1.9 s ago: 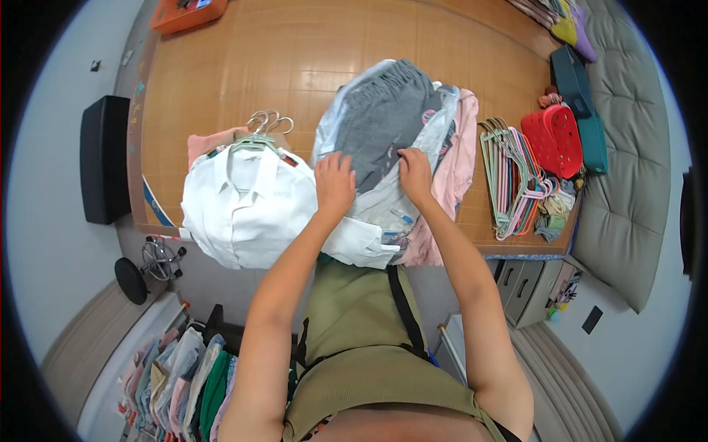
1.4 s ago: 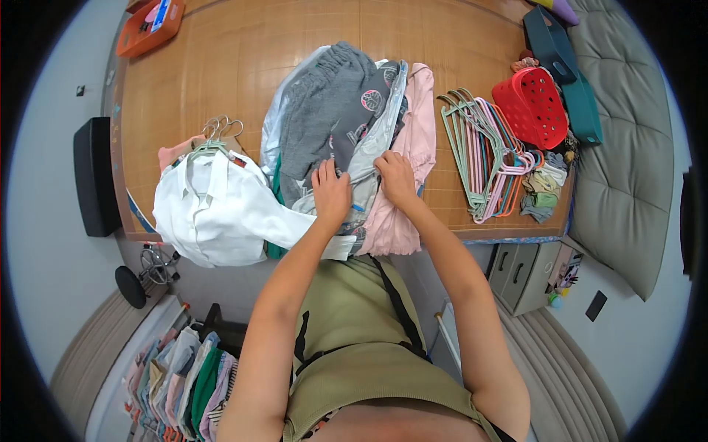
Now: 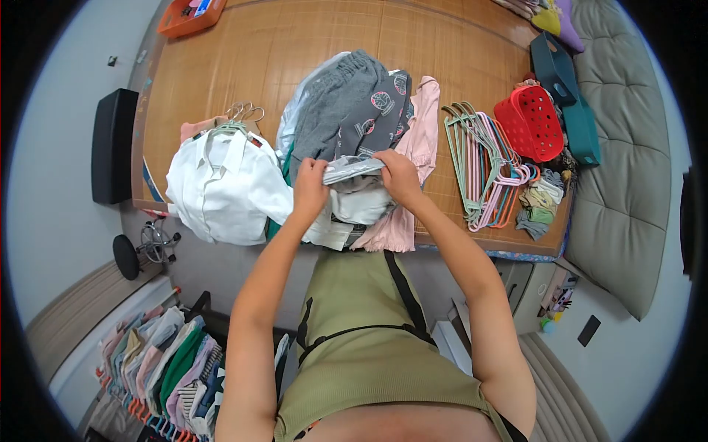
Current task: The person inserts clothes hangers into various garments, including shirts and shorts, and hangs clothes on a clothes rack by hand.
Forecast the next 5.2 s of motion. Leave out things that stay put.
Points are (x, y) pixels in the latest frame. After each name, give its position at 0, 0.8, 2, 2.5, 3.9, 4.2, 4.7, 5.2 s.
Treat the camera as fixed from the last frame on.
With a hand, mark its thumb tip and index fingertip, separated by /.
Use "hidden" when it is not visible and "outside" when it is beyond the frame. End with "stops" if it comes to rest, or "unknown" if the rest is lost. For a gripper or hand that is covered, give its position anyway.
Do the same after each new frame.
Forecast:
light gray patterned shorts: (358, 190) (362, 180) (363, 170) (363, 170) (347, 180) (354, 164) (306, 159) (327, 180)
mint green hanger: hidden hidden (484, 150) (475, 143) (382, 154) (384, 142) (366, 143) (343, 163)
left hand: (323, 179)/(327, 164) (311, 175)/(299, 173) (468, 172)/(473, 165) (474, 169)/(492, 160) (304, 175)/(290, 157) (317, 167)/(317, 153) (265, 172)/(257, 160) (303, 179)/(299, 174)
right hand: (382, 167)/(377, 158) (422, 195)/(419, 176) (491, 169)/(498, 165) (473, 165)/(479, 157) (423, 151)/(415, 160) (431, 152)/(421, 158) (418, 140)/(408, 143) (372, 151)/(370, 153)

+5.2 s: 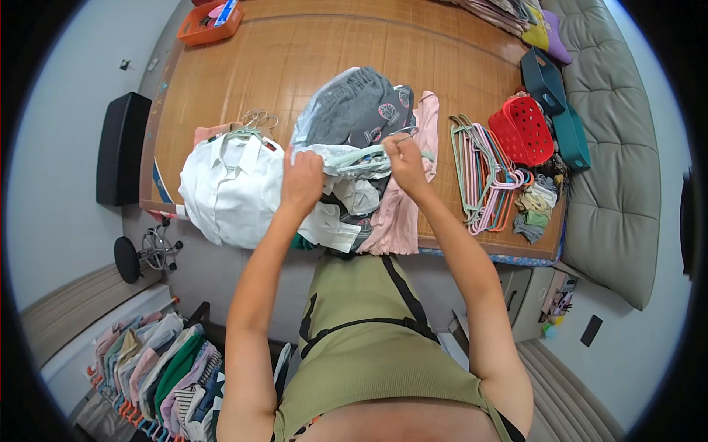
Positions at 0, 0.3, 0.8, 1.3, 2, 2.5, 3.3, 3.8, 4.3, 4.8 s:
light gray patterned shorts: (343, 175) (308, 183) (341, 177) (346, 175) (334, 180) (265, 182) (217, 183) (218, 173) (219, 169) (184, 176)
mint green hanger: (360, 156) (375, 154) (343, 158) (346, 159) (325, 150) (258, 126) (238, 133) (229, 141) (227, 142) (193, 144)
bunch of shirts on hangers: (234, 190) (234, 190) (234, 190) (234, 190) (234, 190) (234, 190) (234, 190) (278, 203) (281, 195) (259, 191)
left hand: (323, 170)/(320, 165) (345, 173)/(340, 165) (308, 170)/(297, 185) (318, 168)/(306, 172) (296, 180)/(266, 170) (243, 194)/(247, 185) (224, 156)/(217, 145) (252, 128)/(245, 123) (252, 122)/(249, 120) (217, 130)/(216, 131)
right hand: (385, 145)/(383, 148) (349, 160)/(349, 161) (379, 159)/(386, 157) (390, 144)/(391, 140) (366, 150)/(365, 141) (293, 133)/(293, 131) (254, 133)/(254, 130) (268, 127)/(271, 121) (266, 111)/(264, 118) (213, 121)/(214, 128)

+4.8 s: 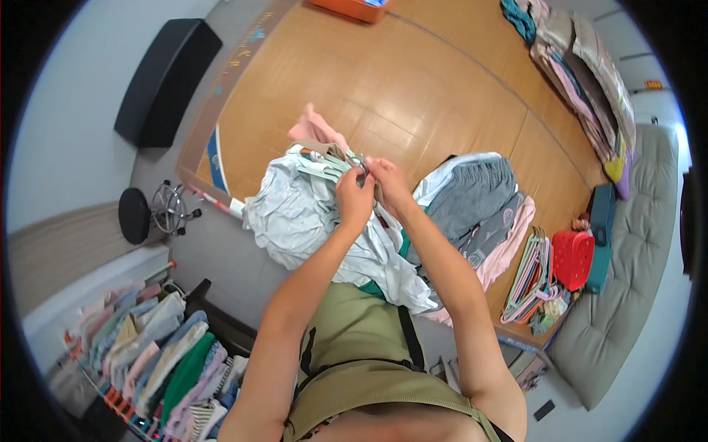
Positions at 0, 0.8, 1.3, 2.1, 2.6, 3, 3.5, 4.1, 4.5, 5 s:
light gray patterned shorts: (304, 215) (287, 441) outside outside outside outside outside stops
bunch of shirts on hangers: (365, 243) (316, 338) (360, 389) (441, 398) (451, 427) outside outside outside outside outside
left hand: (370, 175)/(363, 171) (278, 441)/(276, 439) outside outside outside outside outside outside outside outside
right hand: (368, 159)/(362, 166) outside/(268, 439) outside outside outside outside outside outside outside outside

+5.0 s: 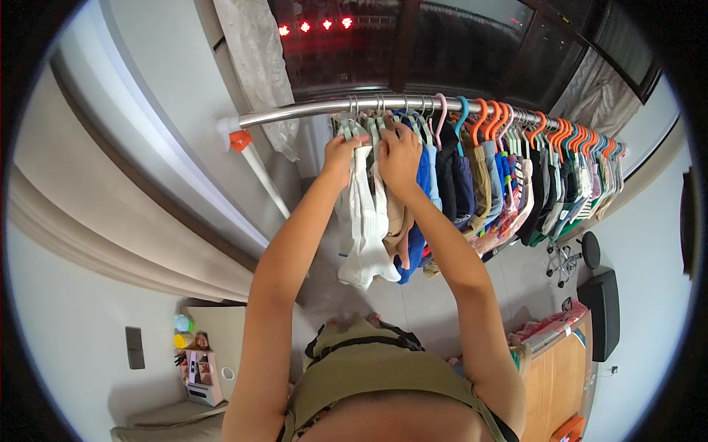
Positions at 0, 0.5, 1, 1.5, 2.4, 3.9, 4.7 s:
light gray patterned shorts: (342, 221) (372, 164) (395, 155) (383, 214) (408, 180) hidden hidden
bunch of shirts on hangers: (371, 215) (418, 207) (436, 208) (414, 211) (430, 204) hidden hidden
left hand: (360, 137)/(363, 136) (437, 134)/(436, 129) (426, 138)/(426, 132) (401, 132)/(403, 130) (459, 212)/(464, 197) (490, 428)/(488, 428) (512, 425)/(512, 426)
right hand: (384, 145)/(385, 128) (447, 138)/(446, 130) (442, 143)/(438, 134) (422, 147)/(428, 141) (477, 232)/(486, 222) (487, 440)/outside (477, 437)/outside

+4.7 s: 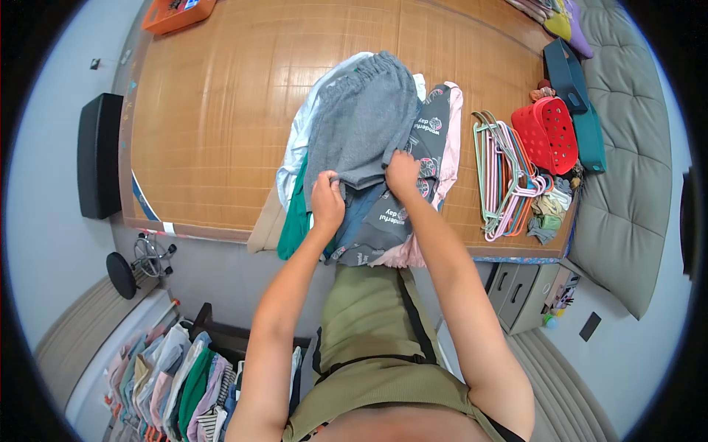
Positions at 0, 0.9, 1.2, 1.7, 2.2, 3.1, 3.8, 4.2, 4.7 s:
gray shorts: (362, 124) (396, 172) (412, 180) (414, 196) (417, 208) (412, 220) (408, 212) (401, 200) (401, 200)
left hand: (334, 180)/(332, 173) (383, 195)/(365, 173) (380, 204)/(378, 188) (388, 222)/(380, 220) (426, 189)/(435, 171) (413, 245)/(407, 233) (409, 220)/(412, 172) (487, 206)/(488, 193) (517, 174)/(511, 171)
right hand: (386, 162)/(396, 153) (447, 165)/(467, 155) (475, 191)/(479, 179) (453, 174)/(462, 156) (444, 181)/(445, 179) (451, 187)/(459, 167) (450, 209)/(455, 178) (506, 196)/(511, 183) (514, 194)/(521, 182)

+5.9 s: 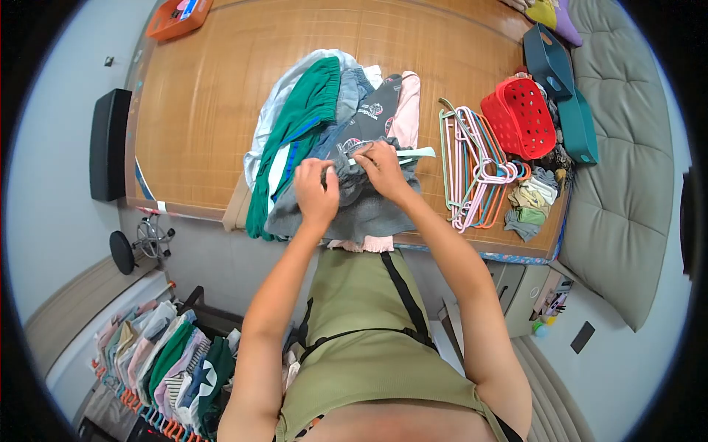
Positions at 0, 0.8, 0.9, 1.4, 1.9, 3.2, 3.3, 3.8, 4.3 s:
gray shorts: (352, 199) (361, 199) (359, 199) (355, 194) (354, 194) (222, 179) (215, 177) (211, 170) (211, 170)
mint green hanger: (396, 154) (373, 156) (368, 159) (359, 153) (362, 159) (210, 129) (207, 125) stops
left hand: (332, 172)/(328, 163) (320, 183)/(316, 169) (311, 184)/(308, 172) (306, 167)/(303, 163) (334, 170)/(334, 158) (171, 202)/(163, 203) (167, 197)/(156, 198) (231, 174)/(226, 159) (294, 179)/(291, 180)
right hand: (356, 159)/(357, 160) (403, 155)/(406, 154) (413, 151)/(413, 154) (421, 155)/(426, 155) (388, 177)/(387, 160) (201, 143)/(204, 142) (198, 138)/(202, 133) (272, 140)/(273, 127) (314, 170)/(326, 160)

